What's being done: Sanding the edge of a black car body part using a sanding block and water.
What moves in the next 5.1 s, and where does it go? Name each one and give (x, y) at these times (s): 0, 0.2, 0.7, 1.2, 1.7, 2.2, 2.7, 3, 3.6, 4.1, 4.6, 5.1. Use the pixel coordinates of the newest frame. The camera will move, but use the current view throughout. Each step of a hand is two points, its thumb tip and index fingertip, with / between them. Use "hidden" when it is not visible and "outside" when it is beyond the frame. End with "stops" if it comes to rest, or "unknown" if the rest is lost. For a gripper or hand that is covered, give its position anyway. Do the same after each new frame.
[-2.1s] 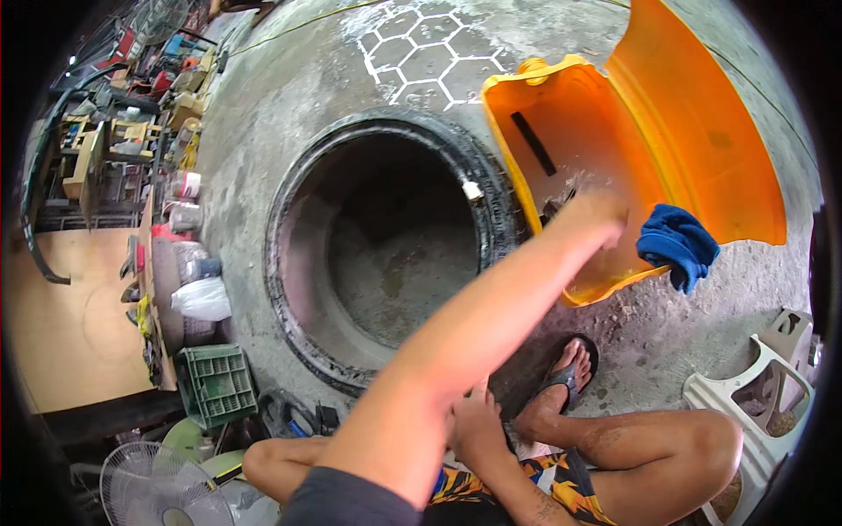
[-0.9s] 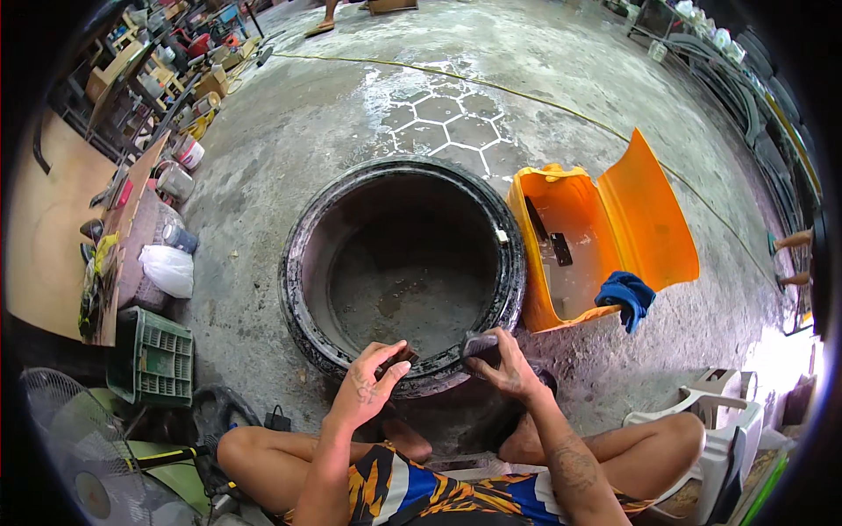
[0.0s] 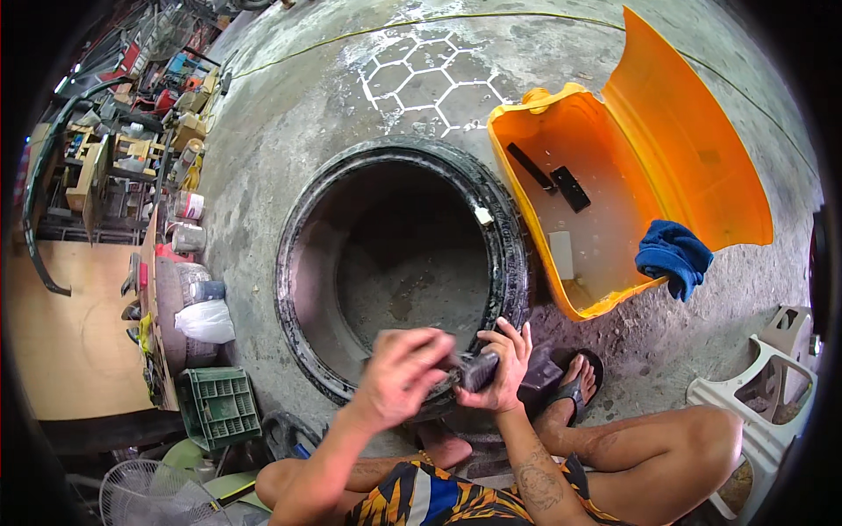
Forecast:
black car body part: (526, 375) (536, 376) (533, 373) (535, 368) (534, 371) (538, 369) (538, 368) (534, 365) (534, 366) (541, 364) stops
brown sanding block: (434, 372) (456, 385) (433, 393) (457, 373) (440, 335) (456, 389) (474, 338) (465, 310) (458, 374) (528, 265) (543, 253) (465, 367)
black sandpaper sheet: (434, 372) (463, 385) (436, 390) (457, 373) (440, 335) (456, 389) (474, 338) (465, 310) (458, 374) (528, 265) (543, 253) (465, 367)
left hand: (438, 375)/(449, 341) (489, 411)/(506, 374) (448, 397)/(431, 361) (473, 374)/(460, 337) (453, 329)/(434, 308) (475, 387)/(459, 348) (487, 349)/(479, 311) (479, 316)/(469, 285) (468, 388)/(468, 345) (543, 273)/(529, 244) (582, 273)/(580, 264) (475, 382)/(481, 341)
right hand: (448, 384)/(483, 350) (452, 386)/(488, 352) (456, 388)/(484, 352) (484, 371)/(481, 362) (485, 367)/(484, 359) (487, 369)/(483, 362) (489, 366)/(486, 355) (482, 367)/(479, 355) (480, 366)/(477, 356) (482, 362)/(482, 350) (456, 370)/(457, 345) (471, 366)/(468, 356)

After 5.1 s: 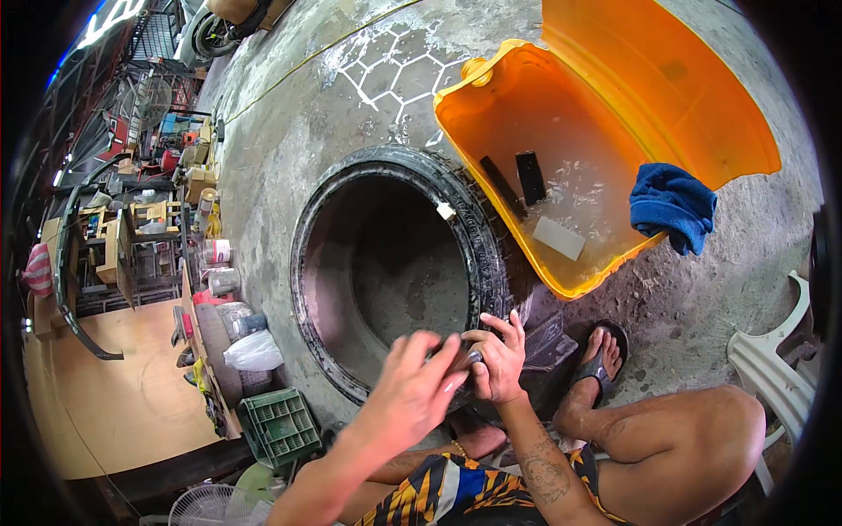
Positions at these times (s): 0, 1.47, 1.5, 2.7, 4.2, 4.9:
black car body part: (542, 346) (544, 345) (542, 347) (554, 457) (548, 459) (544, 470)
brown sanding block: (445, 368) (428, 365) (428, 367) (433, 402) (420, 359) (434, 389)
black sandpaper sheet: (445, 368) (428, 365) (428, 367) (433, 402) (420, 359) (434, 389)
left hand: (458, 381)/(457, 341) (454, 364)/(447, 342) (458, 373)/(451, 351) (442, 405)/(428, 388) (427, 358)/(417, 336) (445, 390)/(428, 371)
right hand: (468, 362)/(470, 351) (474, 359)/(480, 352) (472, 359)/(478, 352) (472, 364)/(487, 357) (478, 353)/(479, 317) (487, 387)/(501, 340)

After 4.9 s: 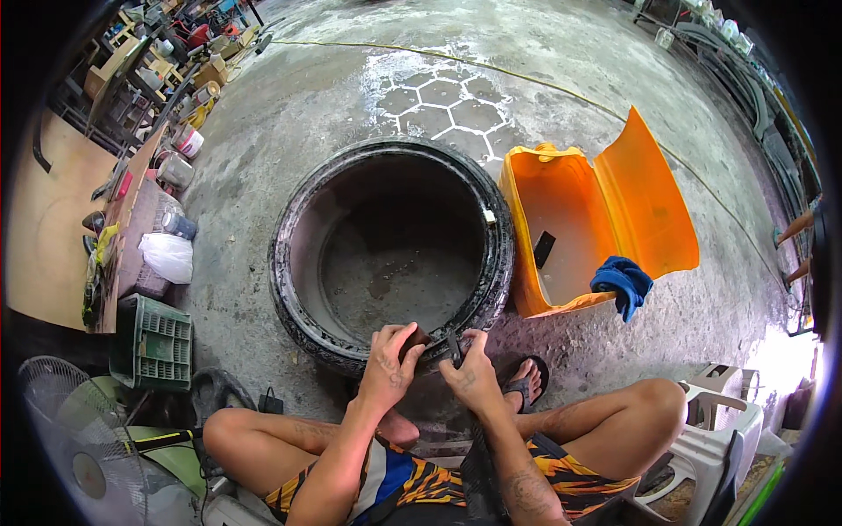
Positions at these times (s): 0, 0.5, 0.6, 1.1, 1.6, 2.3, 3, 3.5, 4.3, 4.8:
black car body part: (479, 454) (471, 454) (470, 452) (472, 459) (458, 463) (460, 463) (462, 456) (463, 459) (473, 449) (476, 452)
brown sanding block: (410, 345) (430, 353) (438, 336) (434, 344) (430, 346) (442, 324) (419, 319) (441, 317) (420, 312) (430, 336)
black sandpaper sheet: (410, 345) (430, 353) (438, 336) (434, 344) (430, 346) (442, 324) (419, 319) (441, 317) (420, 312) (430, 336)
left hand: (420, 349)/(414, 325) (438, 354)/(438, 331) (441, 350)/(442, 329) (442, 352)/(442, 330) (437, 351)/(441, 331) (451, 329)/(452, 307) (432, 323)/(430, 302) (448, 324)/(449, 301) (433, 315)/(428, 299) (438, 340)/(439, 317)
right hand: (447, 363)/(469, 330) (447, 381)/(457, 349) (446, 383)/(456, 352) (438, 388)/(449, 353) (434, 392)/(445, 359) (436, 393)/(449, 361) (436, 383)/(443, 354) (436, 390)/(445, 356) (443, 383)/(451, 349) (445, 382)/(453, 347)

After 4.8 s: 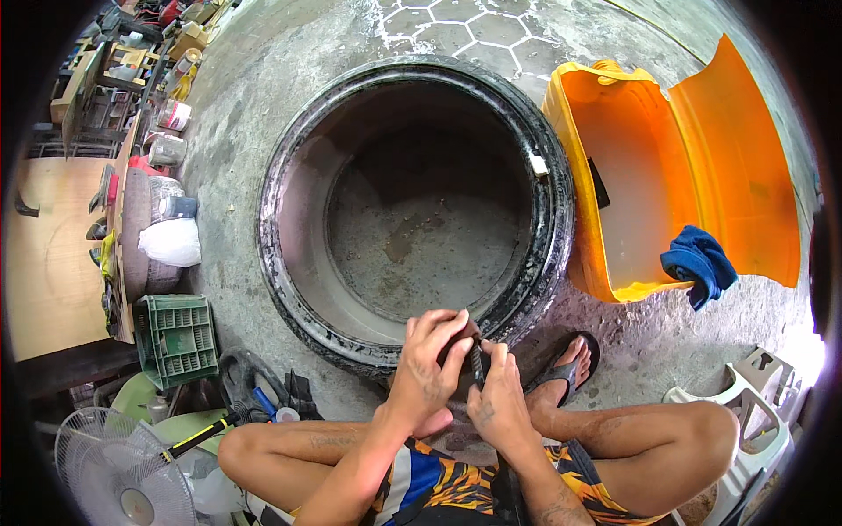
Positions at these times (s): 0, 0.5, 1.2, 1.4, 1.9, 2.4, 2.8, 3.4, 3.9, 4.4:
brown sanding block: (454, 342) (412, 380) (427, 413) (405, 428) (372, 423) (397, 418) (362, 392) (370, 397) (407, 414) (403, 424)
black sandpaper sheet: (454, 342) (413, 370) (425, 366) (413, 395) (415, 440) (408, 431) (433, 389) (428, 405) (411, 410) (409, 419)
left hand: (463, 347)/(465, 316) (395, 342)/(411, 319) (386, 387)/(415, 354) (404, 404)/(410, 361) (311, 426)/(381, 367) (397, 415)/(407, 370) (361, 371)/(364, 349) (337, 380)/(381, 360) (380, 396)/(415, 377) (376, 398)/(417, 389)
right hand: (474, 389)/(485, 345) (464, 372)/(492, 340) (446, 380)/(449, 373) (436, 399)/(437, 388) (444, 420)/(429, 374) (420, 418)/(418, 387) (471, 376)/(475, 349) (463, 387)/(464, 350) (434, 398)/(430, 351) (432, 413)/(425, 362)

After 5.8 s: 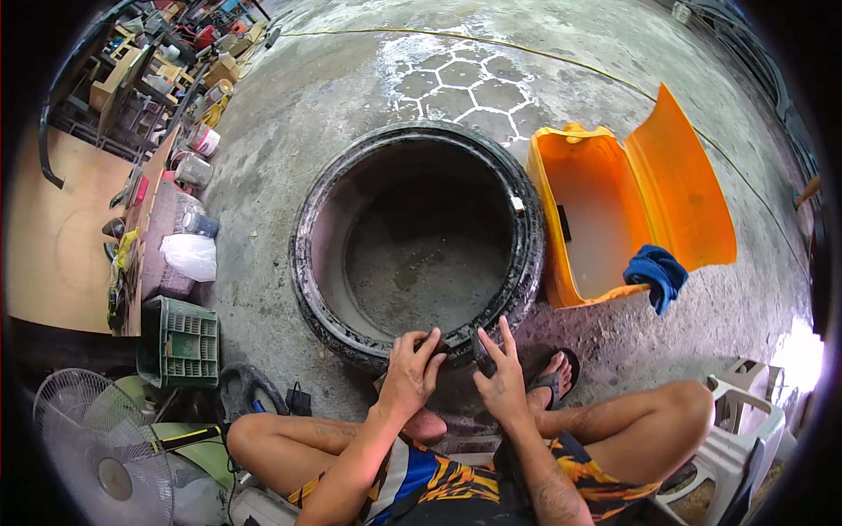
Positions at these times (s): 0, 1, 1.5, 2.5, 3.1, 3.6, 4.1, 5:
black car body part: (508, 460) (499, 462) (499, 469) (500, 471) (502, 470) (498, 475) (501, 465) (503, 464)
brown sanding block: (424, 355) (450, 341) (456, 336) (443, 332) (500, 270) (568, 252) (443, 341) (453, 349)
black sandpaper sheet: (424, 355) (450, 341) (456, 336) (443, 332) (500, 270) (568, 252) (448, 338) (453, 349)
left hand: (441, 359)/(437, 331) (463, 347)/(468, 322) (464, 341)/(467, 320) (450, 337)/(451, 312) (505, 274)/(507, 253) (616, 266)/(615, 259) (463, 349)/(467, 320) (466, 352)/(467, 329)
right hand: (480, 373)/(482, 330) (476, 385)/(473, 338) (473, 386)/(471, 338) (473, 386)/(471, 341) (476, 386)/(473, 336) (465, 391)/(467, 358) (479, 382)/(476, 334) (482, 381)/(478, 333)

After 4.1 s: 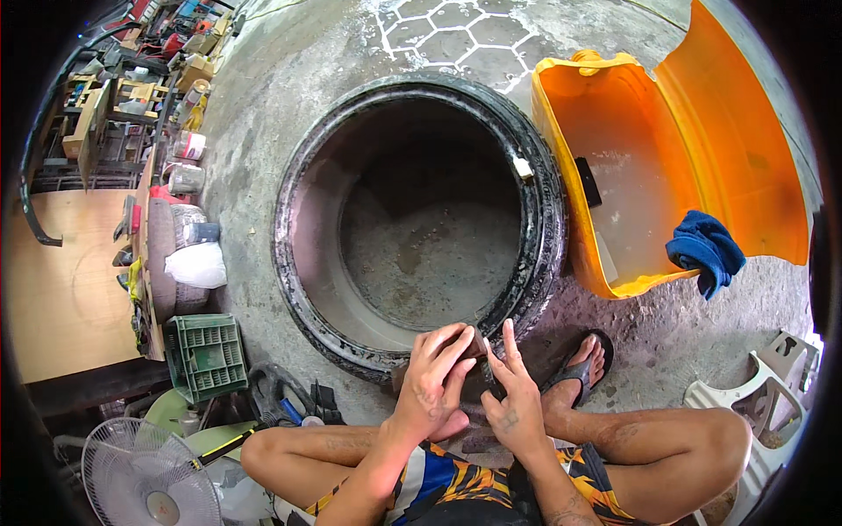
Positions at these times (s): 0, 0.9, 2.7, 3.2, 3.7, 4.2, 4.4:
brown sanding block: (445, 358) (455, 368) (458, 356) (464, 352) (471, 325) (463, 341) (462, 357)
black sandpaper sheet: (450, 354) (455, 368) (458, 356) (464, 352) (471, 325) (463, 341) (462, 357)
left hand: (470, 363)/(472, 330) (473, 370)/(472, 342) (470, 355)/(465, 332) (479, 354)/(475, 331) (485, 327)/(477, 302) (479, 340)/(472, 317) (474, 356)/(470, 334)

